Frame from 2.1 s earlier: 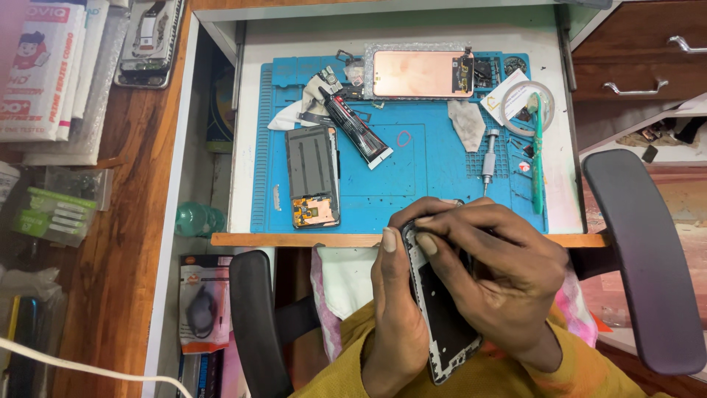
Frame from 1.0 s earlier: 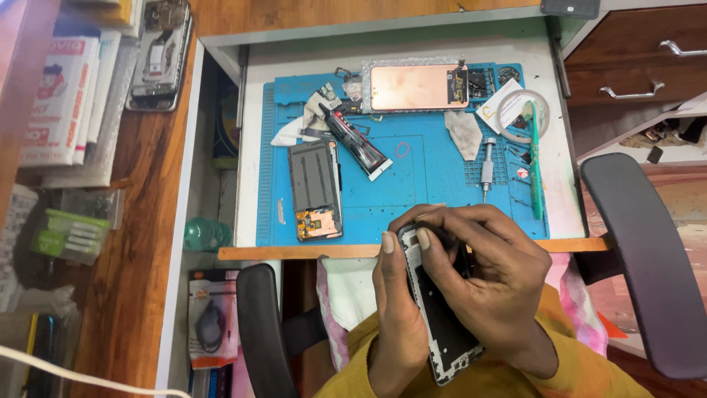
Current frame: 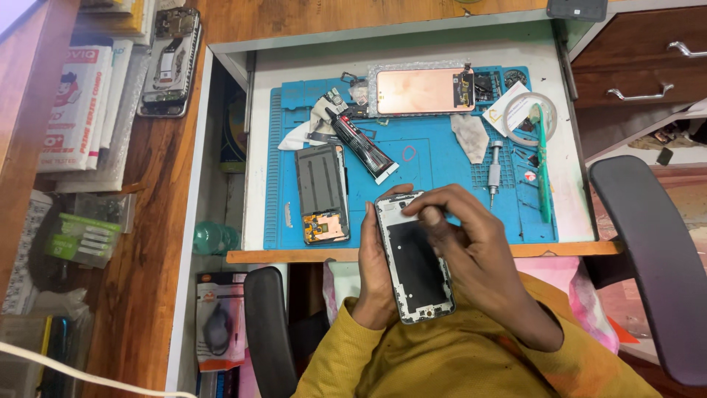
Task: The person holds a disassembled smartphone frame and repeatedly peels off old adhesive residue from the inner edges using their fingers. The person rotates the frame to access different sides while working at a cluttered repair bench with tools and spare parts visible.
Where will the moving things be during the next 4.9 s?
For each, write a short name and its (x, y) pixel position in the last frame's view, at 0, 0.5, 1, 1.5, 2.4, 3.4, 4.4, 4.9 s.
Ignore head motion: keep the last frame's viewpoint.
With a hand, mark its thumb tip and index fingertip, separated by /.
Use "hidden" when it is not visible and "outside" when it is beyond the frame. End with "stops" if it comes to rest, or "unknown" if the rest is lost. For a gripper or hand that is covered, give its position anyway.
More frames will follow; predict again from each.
smartphone frame with black and silver interior: (414, 258) (420, 263) (418, 264) (416, 266) (419, 265) (429, 267) stops
small dark scraper blade: hidden (392, 206) (392, 207) (390, 206) (395, 202) (412, 191) stops
left hand: (366, 202)/(408, 190) (371, 202)/(414, 191) (372, 207)/(414, 191) (370, 210)/(414, 198) (373, 208)/(420, 198) (382, 208)/(426, 203) (383, 210)/(432, 215) (384, 210)/(435, 217)
right hand: (424, 213)/(413, 215) (405, 218)/(402, 200) (401, 216)/(399, 199) (397, 212)/(395, 196) (404, 210)/(400, 193) (420, 198)/(416, 182) (427, 197)/(420, 185) (427, 200)/(419, 188)

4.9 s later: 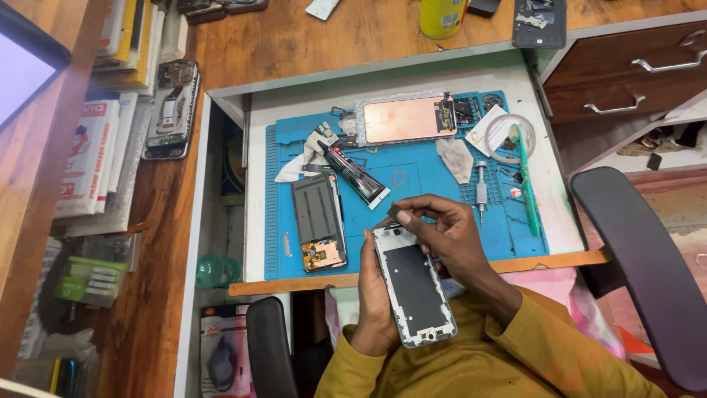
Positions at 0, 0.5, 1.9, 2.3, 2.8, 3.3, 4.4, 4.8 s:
small dark scraper blade: (394, 211) (392, 214) (375, 225) (376, 225) (377, 223) stops
left hand: (365, 230)/(414, 234) (363, 231)/(411, 232) (359, 228)/(402, 216) stops
right hand: (404, 218)/(398, 207) (402, 219)/(396, 208) (382, 233)/(381, 215) (385, 233)/(382, 215) (388, 231)/(383, 213) (387, 232)/(382, 213) (390, 230)/(384, 214) (391, 232)/(387, 217)

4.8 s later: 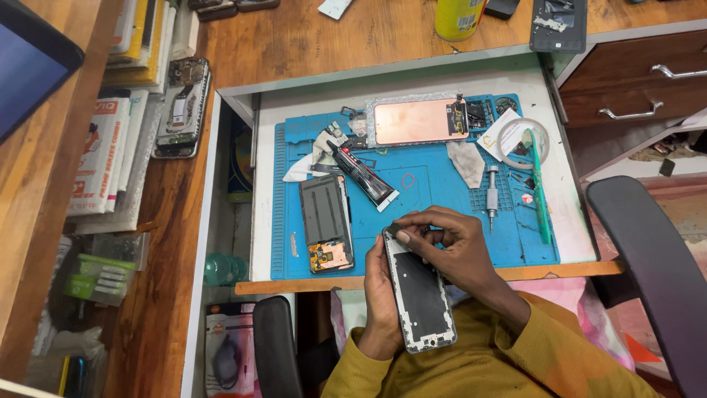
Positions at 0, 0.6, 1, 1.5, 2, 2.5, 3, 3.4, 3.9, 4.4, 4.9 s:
left hand: (376, 235)/(414, 219) (377, 231)/(414, 213) (379, 232)/(420, 211) (374, 227)/(417, 208) (372, 220)/(418, 212) (369, 222)/(411, 222) (372, 224)/(408, 223) (371, 225)/(407, 224) (372, 226)/(407, 226) (370, 225)/(404, 228) (370, 229)/(405, 232)
right hand: (403, 237)/(399, 222) (405, 234)/(399, 218) (405, 239)/(403, 222) (399, 239)/(398, 223) (394, 260)/(389, 243) (392, 263)/(386, 247) (396, 253)/(393, 237) (395, 260)/(391, 247) (395, 256)/(392, 241) (396, 265)/(391, 251) (398, 275)/(391, 262)

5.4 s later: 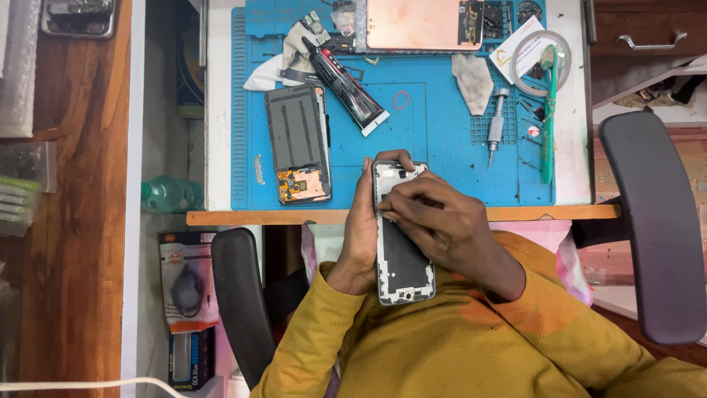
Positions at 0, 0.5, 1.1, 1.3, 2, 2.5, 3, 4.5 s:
smartphone frame with black and silver interior: (404, 234) (403, 234) (406, 232) (404, 234) (400, 234) (400, 233) (396, 230) (387, 219)
left hand: (364, 158)/(405, 167) (353, 160)/(401, 169) (358, 156)/(397, 165) (359, 157)/(399, 168) (353, 154)/(393, 169) (355, 154)/(395, 168) (352, 153)/(390, 169) (343, 147)/(381, 164)
right hand: (393, 218)/(390, 201) (391, 214)/(387, 196) (393, 217)/(390, 200) (392, 212)/(387, 195) (392, 245)/(385, 227) (390, 250)/(384, 232) (385, 253)/(381, 237) (389, 289)/(377, 276)

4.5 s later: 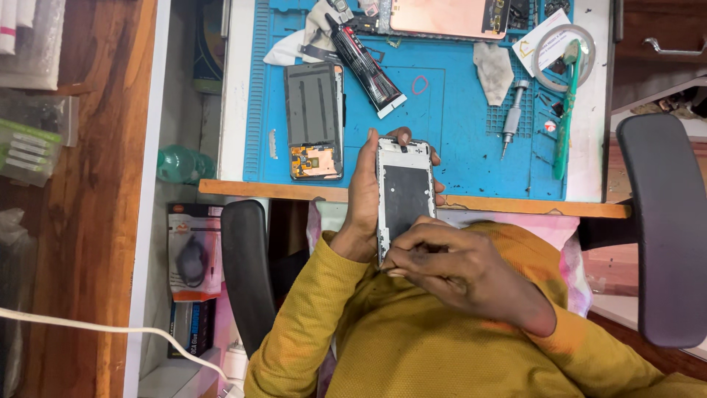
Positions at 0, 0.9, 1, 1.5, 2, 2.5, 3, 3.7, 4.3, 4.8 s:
smartphone frame with black and silver interior: (405, 203) (410, 208) (417, 212) (421, 214) (420, 219) stops
small dark scraper blade: hidden hidden (452, 159) (415, 145) hidden hidden hidden hidden hidden hidden
left hand: (369, 126)/(405, 147) (371, 129)/(434, 132) (378, 133)/(447, 134) (388, 143)/(434, 152) (391, 141)/(440, 147) (391, 141)/(448, 138) (394, 145)/(447, 142) (394, 142)/(444, 152) (382, 135)/(414, 155) (385, 133)/(418, 160)
right hand: (402, 273)/(392, 258) (477, 163)/(471, 149) (462, 169)/(465, 143) (425, 151)/(426, 133) (417, 164)/(412, 150) (419, 160)/(415, 145) (419, 160)/(421, 144) (415, 159)/(419, 141) (405, 211)/(403, 192) (403, 225)/(403, 204)

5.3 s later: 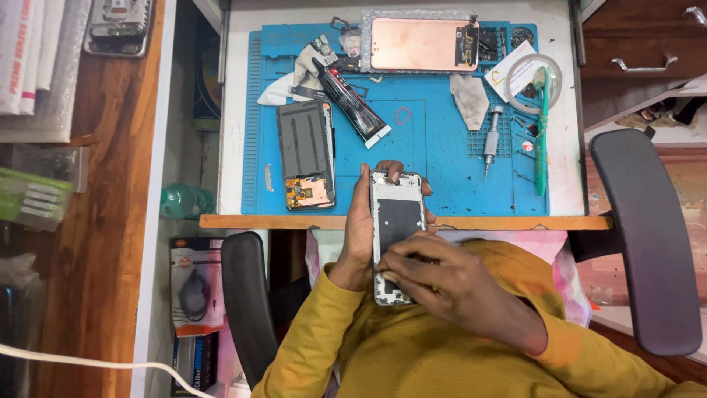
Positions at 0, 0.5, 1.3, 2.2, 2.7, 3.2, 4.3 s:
left hand: (360, 161)/(395, 183) (365, 167)/(403, 182) (369, 171)/(415, 169) (373, 169)/(423, 161) (376, 167)/(423, 154) (372, 165)/(425, 153) (374, 167)/(428, 159)
right hand: (395, 285)/(384, 264) (394, 273)/(386, 252) (393, 181)/(392, 165) (396, 180)/(393, 165) (398, 179)/(399, 163) (395, 192)/(391, 174) (393, 192)/(393, 175)

